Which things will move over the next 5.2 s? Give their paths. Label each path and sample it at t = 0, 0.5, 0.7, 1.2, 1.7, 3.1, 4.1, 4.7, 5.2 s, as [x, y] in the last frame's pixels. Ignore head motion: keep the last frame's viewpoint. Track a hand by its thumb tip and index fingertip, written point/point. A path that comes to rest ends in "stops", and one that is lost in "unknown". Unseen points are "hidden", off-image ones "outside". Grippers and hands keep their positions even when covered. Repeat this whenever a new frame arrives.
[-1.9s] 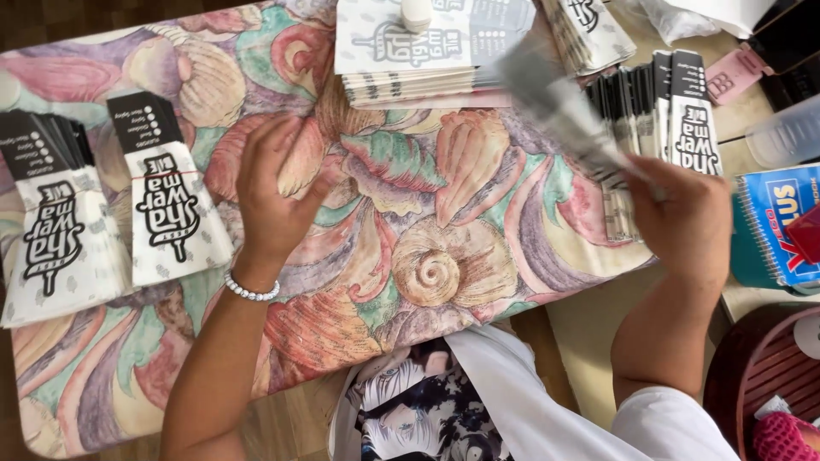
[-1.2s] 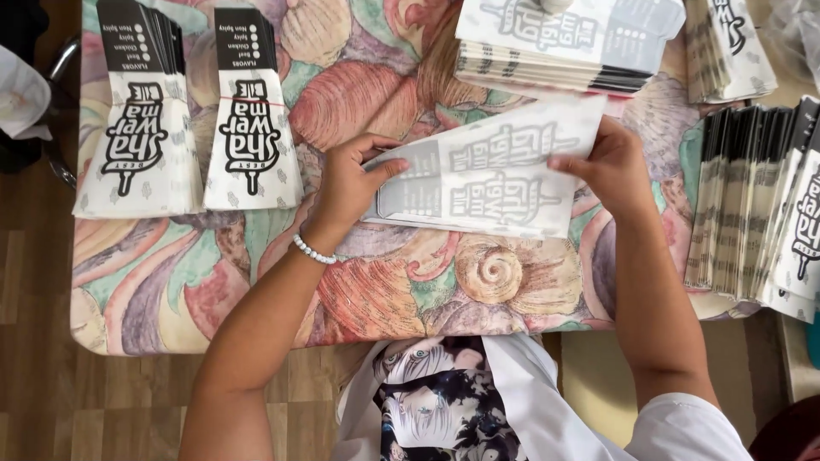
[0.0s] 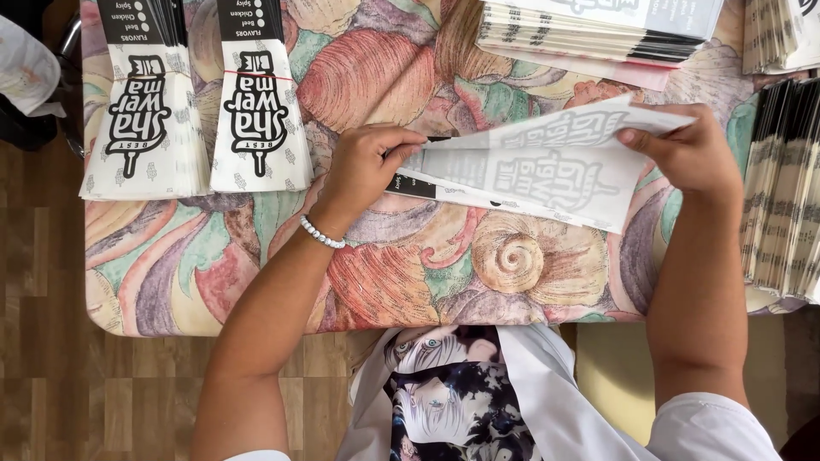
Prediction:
printed shawarma paper wrappers: [532, 166] [545, 153] [524, 160] [520, 184] [520, 184] hidden hidden hidden hidden
printed shawarma paper wrappers: hidden hidden hidden hidden outside [526, 163] [616, 139] [656, 89] [518, 184]
left hand: [420, 150]/[425, 138] [442, 207]/[423, 175] [438, 196]/[423, 147] [464, 207]/[487, 176] [467, 214]/[471, 158] [421, 148]/[417, 126] [417, 205]/[433, 154] [428, 184]/[429, 180] [474, 208]/[489, 149]
right hand: [624, 140]/[618, 121] [627, 124]/[628, 109] [630, 166]/[583, 145] [816, 221]/[812, 260] [791, 195]/outside [593, 138]/[608, 128] [709, 110]/[711, 108] [699, 100]/[715, 81] [687, 200]/[708, 120]

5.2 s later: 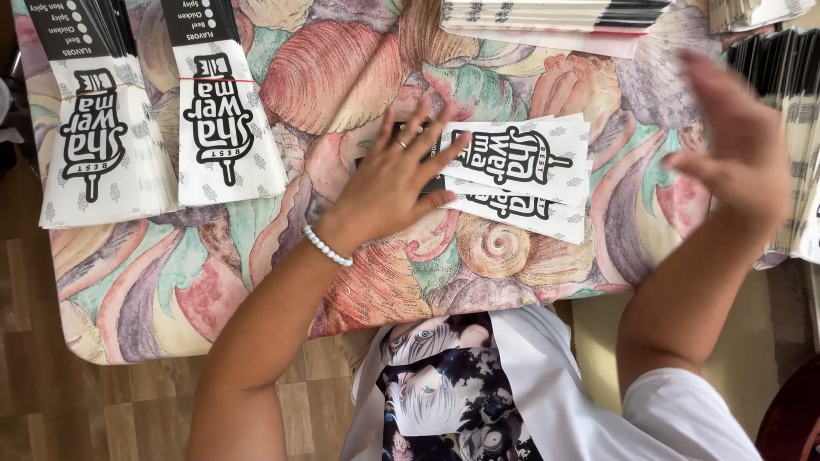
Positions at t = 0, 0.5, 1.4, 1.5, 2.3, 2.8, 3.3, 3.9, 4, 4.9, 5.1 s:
printed shawarma paper wrappers: hidden outside [509, 163] [496, 168] [509, 142] [581, 107] [665, 35] [497, 190] stops
printed shawarma paper wrappers: hidden hidden outside outside hidden hidden hidden hidden hidden [808, 52] [523, 139]
left hand: [458, 193]/[468, 130] [456, 221]/[464, 166] [431, 187]/[420, 115] [426, 172]/[423, 142] [401, 143]/[378, 136] [387, 155]/[388, 122] [404, 160]/[403, 152] [458, 189]/[471, 130] [455, 196]/[471, 146] [453, 184]/[450, 118] [418, 172]/[400, 75]

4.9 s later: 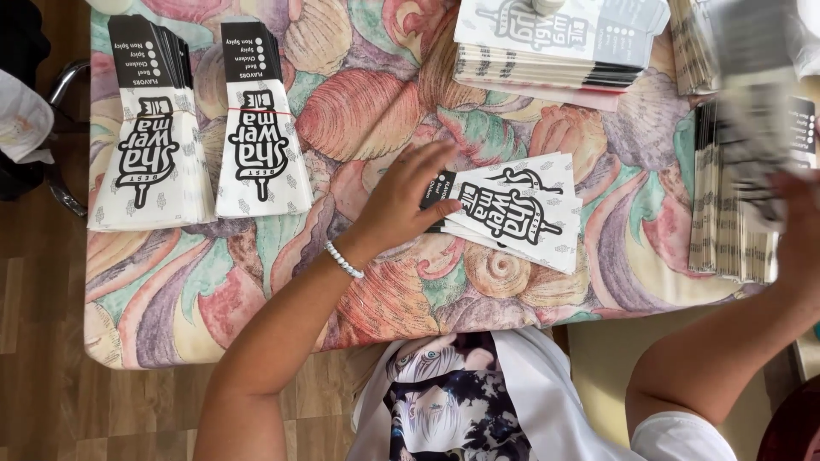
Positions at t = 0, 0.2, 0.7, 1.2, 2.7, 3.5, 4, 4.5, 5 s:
printed shawarma paper wrappers: [756, 109] [523, 169] [498, 172] [533, 157] [506, 200] [504, 221] [504, 221] hidden hidden
printed shawarma paper wrappers: hidden [785, 200] [785, 200] [785, 200] hidden [762, 166] [495, 197] [507, 173] [609, 115]
left hand: [463, 204]/[461, 148] [435, 187]/[424, 108] [422, 166]/[417, 135] [415, 167]/[401, 148] [430, 184]/[419, 169] [469, 256]/[474, 168] [441, 189]/[447, 176] [419, 164]/[420, 157] [405, 205]/[426, 203]
right hand: [779, 175]/[789, 184] [584, 176]/[592, 158] [564, 154]/[572, 126] [614, 121]/[623, 110] [579, 230]/[542, 178] [779, 212]/[787, 208] [546, 195]/[556, 176] [576, 147]/[585, 132] [704, 120]/[718, 103]

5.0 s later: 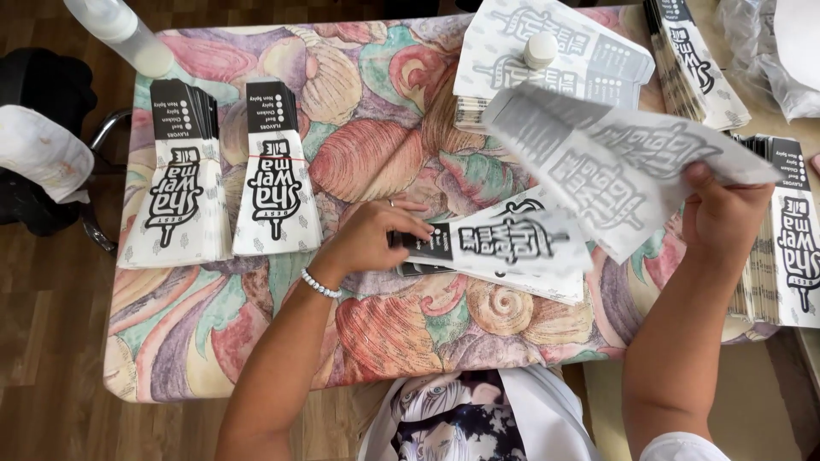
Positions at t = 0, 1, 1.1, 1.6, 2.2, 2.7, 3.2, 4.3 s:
printed shawarma paper wrappers: [602, 160] [517, 212] [501, 230] [504, 269] [504, 269] [504, 269] [504, 269] hidden
printed shawarma paper wrappers: [797, 237] [797, 237] [797, 237] [797, 237] [629, 203] [498, 226] [509, 207] [537, 218]
left hand: [408, 245]/[428, 244] [420, 224]/[417, 223] [433, 235]/[423, 200] [475, 281]/[485, 243] [462, 286]/[458, 195] [434, 220]/[435, 212] [425, 215]/[425, 202] [426, 229]/[419, 209]
right hand: [693, 165]/[705, 149] [593, 212]/[577, 200] [561, 250]/[540, 220] [758, 272]/[771, 295] [677, 245]/[694, 225] [552, 229]/[555, 171] [601, 193]/[589, 184] [620, 195]/[629, 189]

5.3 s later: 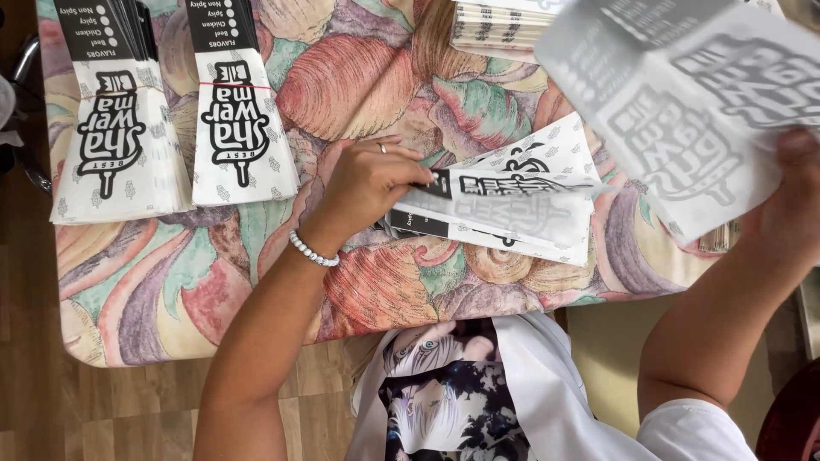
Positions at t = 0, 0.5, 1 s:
printed shawarma paper wrappers: [685, 115] [512, 211] [512, 211]
left hand: [417, 178]/[431, 181] [475, 284]/[501, 142] [470, 242]/[493, 156]
right hand: [772, 137]/[783, 95] [611, 238]/[575, 173] [737, 3]/outside

